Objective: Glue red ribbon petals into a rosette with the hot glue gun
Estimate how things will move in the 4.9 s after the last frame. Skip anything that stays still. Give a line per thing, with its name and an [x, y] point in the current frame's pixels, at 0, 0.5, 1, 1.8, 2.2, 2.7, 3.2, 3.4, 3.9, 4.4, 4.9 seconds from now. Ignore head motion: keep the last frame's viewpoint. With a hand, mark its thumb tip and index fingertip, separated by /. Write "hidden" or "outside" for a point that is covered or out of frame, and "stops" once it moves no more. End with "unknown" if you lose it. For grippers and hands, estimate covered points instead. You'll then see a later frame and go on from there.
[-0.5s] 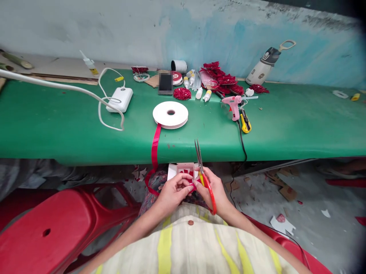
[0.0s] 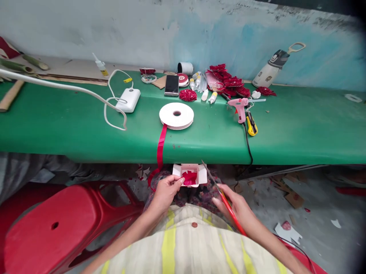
orange-handled scissors: [222, 196] [211, 201] [207, 201] [209, 200] [210, 199] [209, 183] [223, 207] [216, 204] [208, 199] [208, 201] [213, 198]
left hand: [186, 178]/[184, 184] [191, 177]/[187, 185] [189, 178]/[187, 185] [183, 180]/[182, 186] [188, 176]/[185, 183] [199, 187]/[194, 196] [185, 178]/[184, 186] [187, 178]/[186, 187] [189, 179]/[186, 188] [190, 180]/[187, 189] [182, 180]/[184, 184]
right hand: [213, 200]/[213, 191] [204, 204]/[208, 206] [199, 202]/[206, 206] [203, 202]/[206, 206] [207, 206]/[203, 200] [202, 186]/[201, 176] [216, 213]/[216, 199] [209, 211]/[210, 202] [201, 201]/[207, 206] [200, 203]/[205, 207] [207, 200]/[206, 200]

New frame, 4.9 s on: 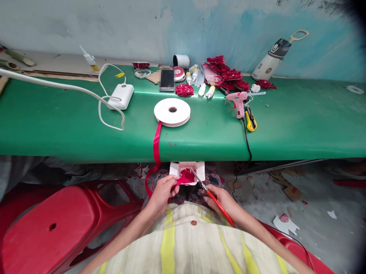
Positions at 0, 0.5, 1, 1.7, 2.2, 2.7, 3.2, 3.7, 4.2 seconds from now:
orange-handled scissors: [211, 196] [211, 198] [205, 199] [206, 198] [206, 181] [210, 178] [217, 205] [204, 200] [204, 201]
left hand: [179, 179]/[181, 183] [185, 173]/[181, 178] [186, 175]/[184, 179] [184, 177]/[182, 180] [194, 185]/[196, 179] [191, 185]/[189, 189] [179, 173]/[178, 178] [186, 177]/[186, 180] [186, 177]/[186, 181]
right hand: [206, 198]/[204, 198] [208, 201]/[203, 200] [204, 205]/[198, 202] [206, 203]/[201, 201] [196, 186]/[194, 173] [201, 180]/[199, 169] [208, 209]/[206, 198] [196, 203]/[198, 201] [197, 203]/[199, 203]

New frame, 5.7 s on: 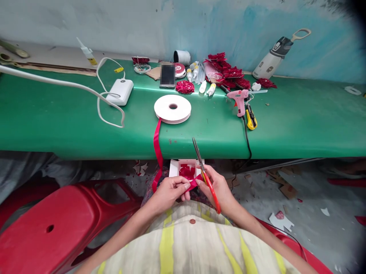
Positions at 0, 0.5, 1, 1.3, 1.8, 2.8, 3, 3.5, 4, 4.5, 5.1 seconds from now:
orange-handled scissors: [206, 177] [216, 204] [206, 199] [206, 199] [211, 191] [216, 203] [209, 200] [209, 202] [208, 200] [210, 199] [211, 180]
left hand: [192, 184]/[191, 190] [183, 173]/[183, 178] [186, 174]/[185, 180] [186, 173]/[185, 179] [188, 176]/[189, 177] [187, 175]/[185, 182] [191, 175]/[188, 182] [192, 177]/[188, 184] [190, 175]/[187, 182] [185, 177]/[184, 182] [197, 187]/[197, 193]
right hand: [198, 180]/[196, 168] [209, 209]/[206, 199] [199, 203]/[197, 198] [199, 201]/[201, 203] [204, 195]/[199, 185] [209, 213]/[208, 193] [201, 212]/[202, 193] [201, 205]/[201, 198] [202, 202]/[203, 201] [203, 200]/[202, 198] [199, 182]/[198, 170]

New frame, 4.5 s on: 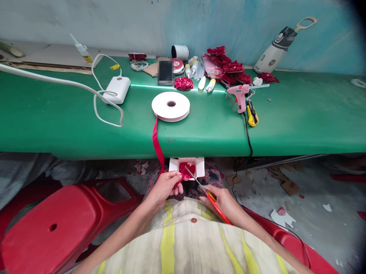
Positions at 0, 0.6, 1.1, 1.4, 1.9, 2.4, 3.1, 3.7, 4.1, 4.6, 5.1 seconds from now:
orange-handled scissors: [210, 198] [210, 179] [222, 204] [211, 201] [208, 200] [208, 200] [207, 179] [216, 187] [213, 204] [210, 201] [211, 200]
left hand: [184, 176]/[183, 180] [196, 186]/[196, 192] [186, 174]/[184, 181] [190, 176]/[190, 183] [189, 177]/[191, 183] [188, 177]/[189, 184] [197, 183]/[195, 185] [188, 178]/[184, 184] stops
right hand: [203, 198]/[202, 197] [199, 181]/[198, 169] [216, 206]/[212, 193] [205, 204]/[201, 197] [201, 204]/[200, 201] [202, 203]/[205, 206] [195, 183]/[194, 171] [206, 188]/[202, 177] [208, 208]/[205, 203] [203, 206]/[202, 203] [205, 203]/[205, 204]

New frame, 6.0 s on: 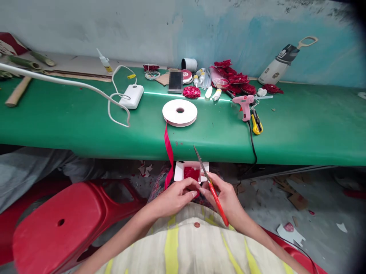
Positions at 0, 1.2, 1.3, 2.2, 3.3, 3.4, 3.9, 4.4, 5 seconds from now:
orange-handled scissors: [210, 185] [201, 173] [193, 174] [217, 201] [230, 209] [232, 207] [251, 210] [238, 210] [217, 174]
red satin ribbon strand: [172, 163] [166, 173] [165, 171] [188, 176] [188, 175] [189, 175] [202, 176] [186, 178] [165, 164]
white ribbon spool: [180, 112] [180, 112] [180, 112] [178, 113] [153, 108] [153, 108] [149, 107] [149, 103] [150, 102]
left hand: [199, 191]/[201, 192] [169, 175]/[174, 168] [169, 173]/[172, 164] [190, 129]/[192, 108] [171, 100]/[157, 99] [168, 101]/[161, 99] [163, 113]/[160, 106] [166, 91]/[153, 90] [206, 184]/[215, 180]
right hand: [203, 189]/[201, 175] [190, 179]/[189, 165] [179, 182]/[179, 169] [200, 212]/[197, 196] [219, 221]/[215, 208] [222, 218]/[219, 208] [247, 223]/[239, 197] [233, 224]/[226, 202] [212, 181]/[200, 171]

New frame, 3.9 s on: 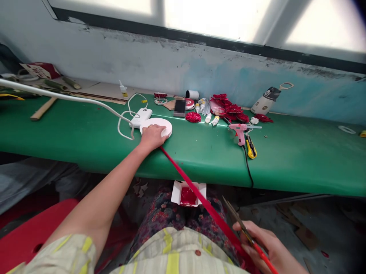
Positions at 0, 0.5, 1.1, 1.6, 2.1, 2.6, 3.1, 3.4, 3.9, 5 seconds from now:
orange-handled scissors: [250, 239] [237, 238] [215, 196] [214, 197] [196, 213] [231, 245] [214, 225] stops
red satin ribbon strand: [201, 198] [185, 199] [168, 183] [153, 191] [153, 192] [148, 188] [147, 190] [149, 184] stops
left hand: [168, 135]/[166, 128] [173, 116]/[161, 115] [205, 205]/[213, 202] [180, 203]/[178, 211] [197, 222]/[199, 227] [188, 200]/[187, 202] [191, 197]/[190, 201] [192, 197]/[192, 202] [194, 199]/[193, 203] [193, 199]/[189, 202]
right hand: [247, 254]/[238, 224] [231, 254]/[224, 228] [211, 202]/[199, 192] [203, 206]/[201, 194] [192, 218]/[186, 212] [224, 254]/[221, 235] [206, 230]/[209, 227] [204, 228]/[207, 227] [204, 227]/[206, 228] [214, 233]/[206, 221]

